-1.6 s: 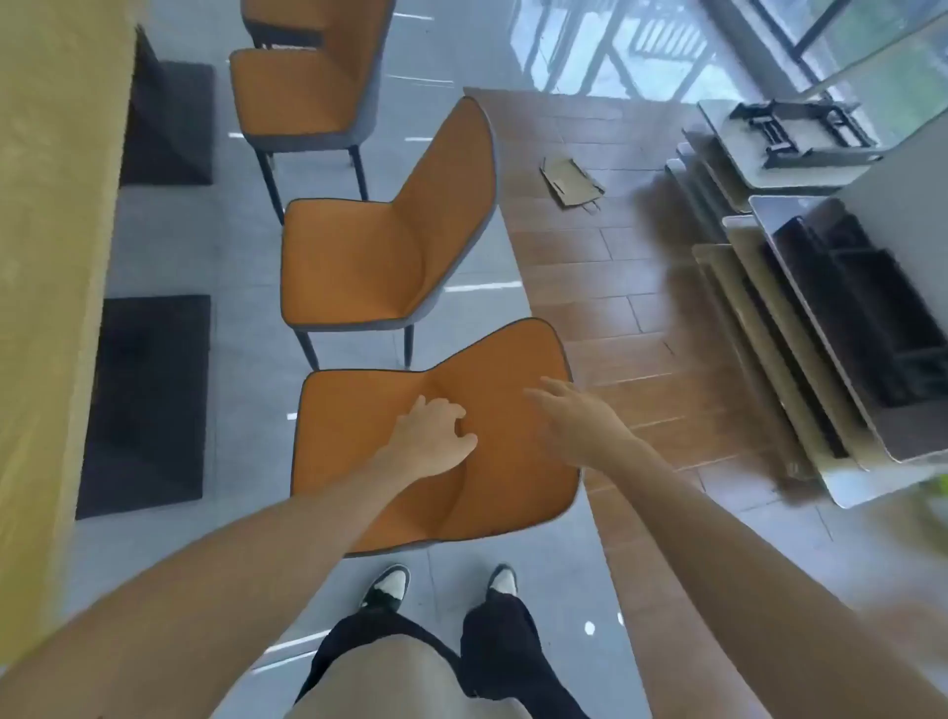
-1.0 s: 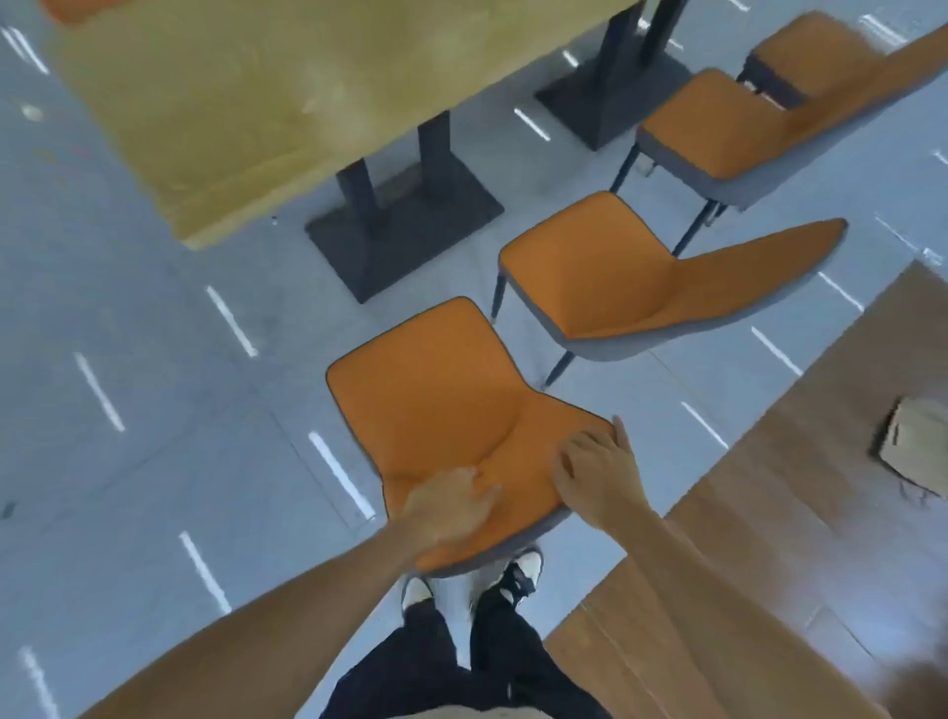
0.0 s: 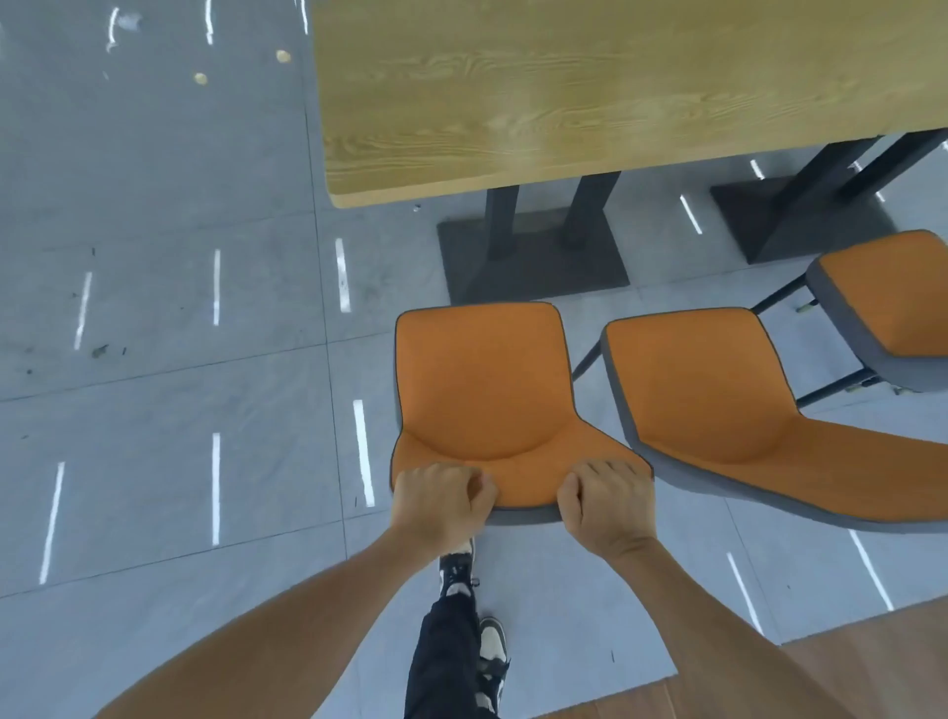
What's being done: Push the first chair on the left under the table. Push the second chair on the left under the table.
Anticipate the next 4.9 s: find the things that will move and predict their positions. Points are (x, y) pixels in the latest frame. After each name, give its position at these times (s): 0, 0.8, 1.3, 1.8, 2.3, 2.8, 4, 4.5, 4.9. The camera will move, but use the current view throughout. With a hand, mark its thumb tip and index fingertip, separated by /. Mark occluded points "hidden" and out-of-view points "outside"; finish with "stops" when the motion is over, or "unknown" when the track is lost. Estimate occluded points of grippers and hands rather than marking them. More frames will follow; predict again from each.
orange and gray chair: (489, 408) (492, 291) stops
orange and gray chair: (733, 415) (733, 415) (733, 415) (729, 408) (703, 373) (667, 282) (558, 286) stops
orange and gray chair: (893, 308) (893, 308) (893, 308) (893, 308) (893, 308) (893, 308) (893, 308) (926, 314) (912, 322)
left hand: (480, 471)/(458, 506) (498, 283)/(478, 316) (634, 325)/(596, 315) (946, 498)/(934, 532) (841, 402)/(828, 437) (780, 263)/(763, 301) outside outside outside
right hand: (580, 469)/(590, 500) (586, 278)/(592, 305) (720, 325)/(704, 324) outside (932, 402)/(947, 427) (860, 259)/(870, 274) outside outside outside

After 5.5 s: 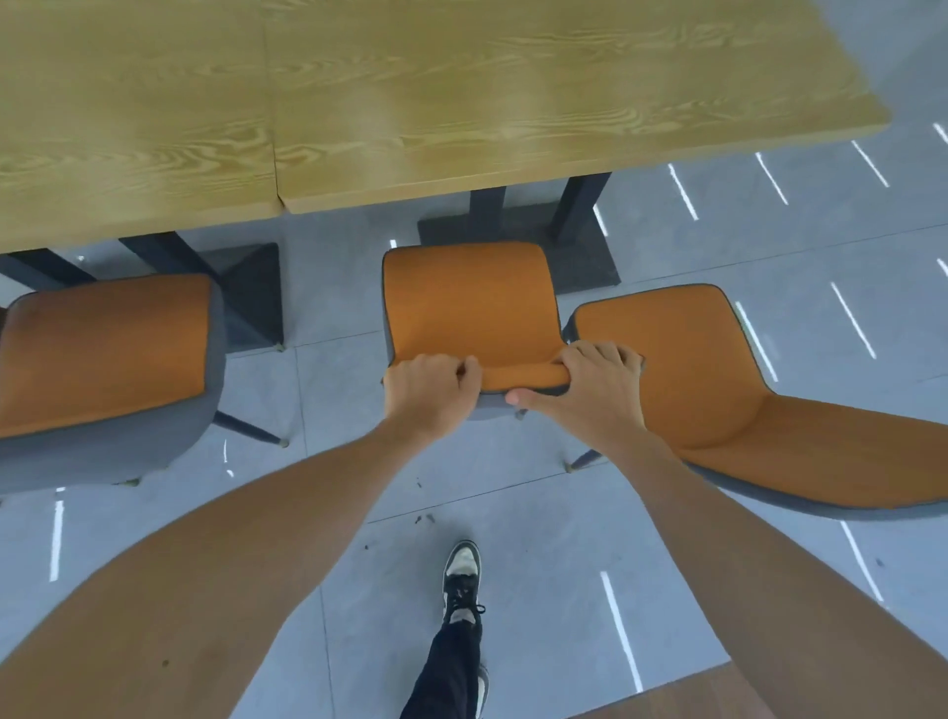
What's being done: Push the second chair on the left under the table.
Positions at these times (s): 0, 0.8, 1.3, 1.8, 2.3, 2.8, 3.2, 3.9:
orange and gray chair: (474, 319) (480, 297) (473, 306) stops
orange and gray chair: (711, 393) (711, 393) (711, 393) (693, 392) (700, 336) (709, 257) (754, 248) (947, 130)
left hand: (464, 356)/(439, 400) (526, 324)/(513, 357) (944, 455)/(911, 481) (871, 470)/(883, 512) (831, 364)/(819, 396) (770, 270)/(763, 297) (774, 285)/(773, 313) outside
right hand: (510, 392)/(555, 377) (635, 348)/(629, 318) outside outside (917, 347)/(923, 371) (862, 257)/(875, 278) (867, 266)/(875, 294) outside

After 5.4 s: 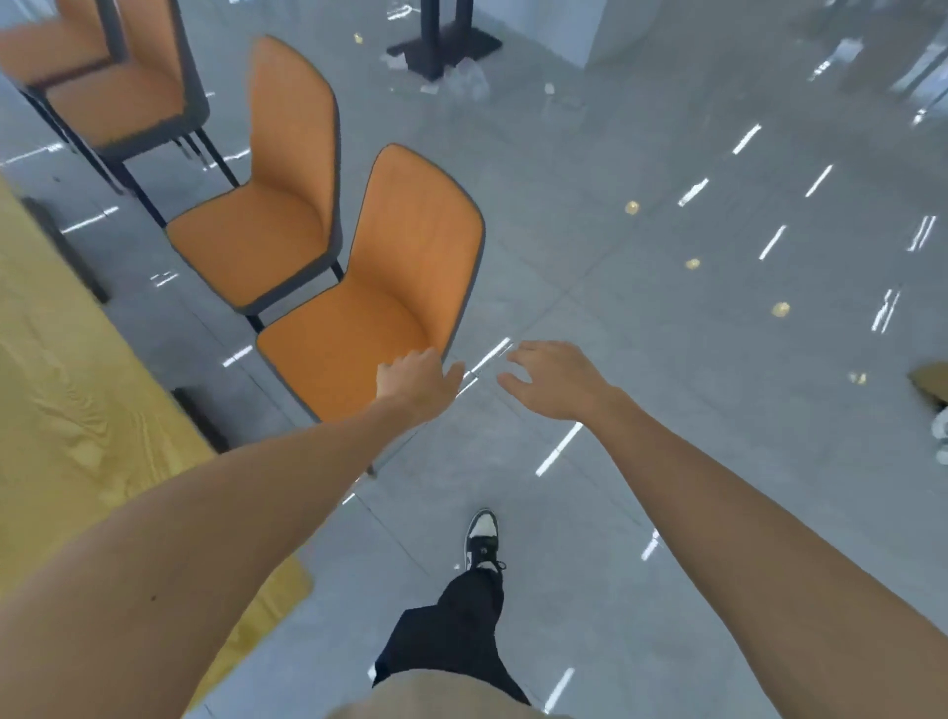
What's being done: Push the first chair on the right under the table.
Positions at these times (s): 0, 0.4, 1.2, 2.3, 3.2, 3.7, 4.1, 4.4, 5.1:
orange and gray chair: (378, 304) (378, 304) (378, 304) (340, 336) (287, 393) stops
orange and gray chair: (267, 208) (267, 208) (267, 208) (267, 208) (267, 208) (267, 208) (274, 196) (255, 218) (183, 296)
left hand: (455, 360)/(433, 378) (479, 220)/(452, 241) (400, 169)/(387, 205) (386, 237)/(417, 245) (320, 241)/(342, 271) (290, 87)/(293, 123) (298, 78)/(323, 99) (276, 101)/(305, 106) (194, 158)/(228, 169)
right hand: (504, 375)/(511, 362) (528, 227)/(525, 217) (418, 145)/(392, 146) (350, 202)/(364, 195) (290, 195)/(290, 211) (282, 76)/(281, 87) (283, 70)/(294, 66) (261, 84)/(273, 77) (173, 129)/(191, 128)

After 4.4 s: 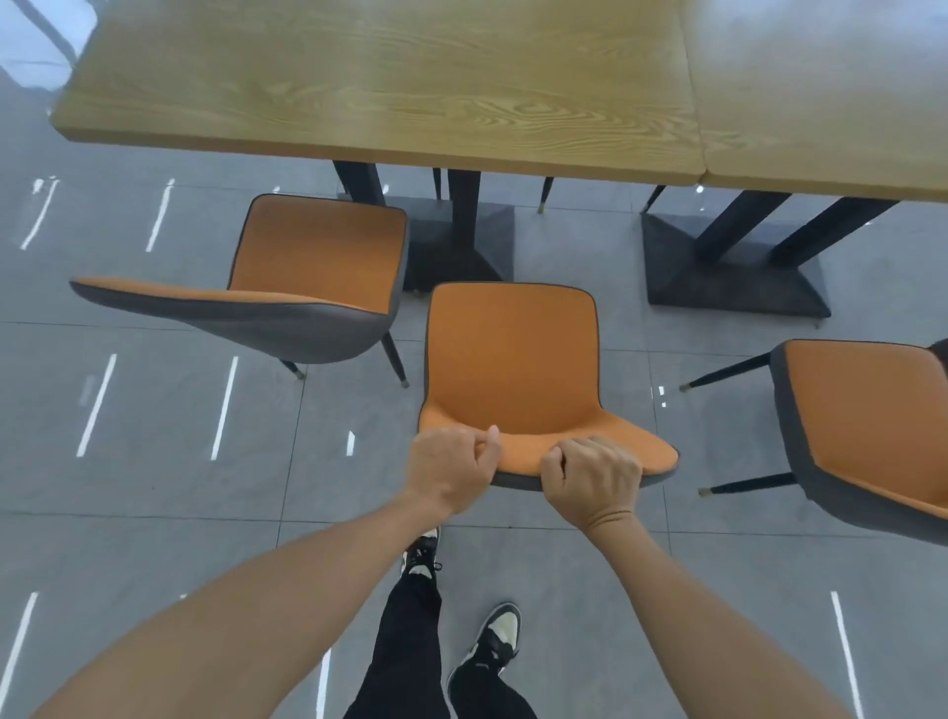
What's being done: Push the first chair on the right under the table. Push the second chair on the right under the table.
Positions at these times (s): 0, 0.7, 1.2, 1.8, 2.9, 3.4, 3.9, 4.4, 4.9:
orange and gray chair: (515, 383) (492, 284) (491, 296) (446, 289) stops
orange and gray chair: (874, 430) (874, 430) (874, 430) (874, 430) (877, 434) (877, 431) (852, 376) (828, 308) (841, 304)
left hand: (492, 426)/(461, 467) (463, 268)/(440, 302) (443, 279)/(418, 313) (919, 435)/(842, 423) outside outside outside outside outside
right hand: (566, 446)/(573, 479) (532, 278)/(535, 305) (517, 292)/(522, 322) outside outside outside outside outside outside

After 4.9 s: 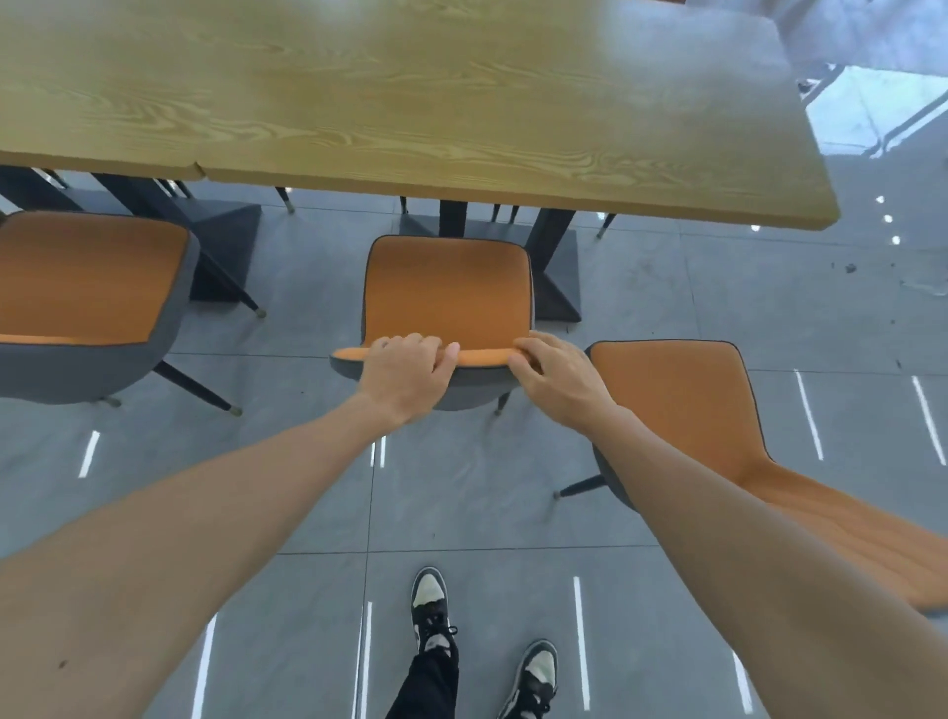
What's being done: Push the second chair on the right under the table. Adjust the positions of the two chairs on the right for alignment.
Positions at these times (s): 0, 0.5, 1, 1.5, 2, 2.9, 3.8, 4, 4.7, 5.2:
orange and gray chair: (704, 430) (704, 430) (698, 452) (683, 392) (658, 329) (664, 330) (650, 334) (651, 332) (656, 330) (647, 328)
left hand: (446, 343)/(432, 369) (779, 510)/(733, 464) (866, 582)/(820, 587) (766, 452)/(757, 492) (728, 347)/(701, 386) (533, 378)/(536, 348) (521, 385)/(535, 369) (525, 384)/(538, 367) (526, 383)/(536, 370) (501, 380)/(516, 367)
right hand: (516, 354)/(512, 351) (838, 513)/(830, 490) (901, 578)/(916, 604) (836, 475)/(848, 506) (793, 368)/(804, 391) (699, 393)/(695, 377) (673, 401)/(679, 399) (673, 400)/(679, 398) (674, 400)/(681, 399) (657, 401)/(664, 399)

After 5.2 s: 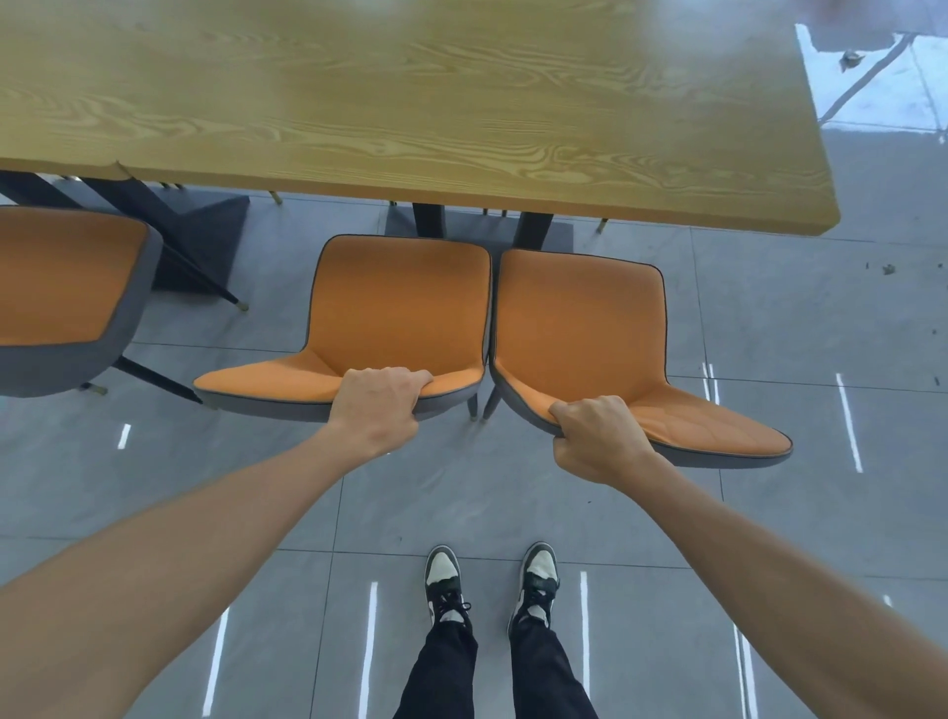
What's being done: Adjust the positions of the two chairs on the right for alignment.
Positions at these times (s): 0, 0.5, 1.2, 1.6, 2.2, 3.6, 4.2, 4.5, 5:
orange and gray chair: (585, 348) (578, 346) (579, 338) (571, 341) (531, 328) hidden hidden hidden hidden
left hand: (394, 407)/(417, 392) (398, 400)/(417, 386) (390, 402)/(409, 386) (394, 406)/(409, 390) (329, 379)/(333, 346) outside outside outside outside
right hand: (573, 437)/(580, 435) (559, 430)/(565, 429) (558, 420)/(564, 421) (559, 435)/(564, 434) (403, 328)/(429, 335) outside outside outside outside

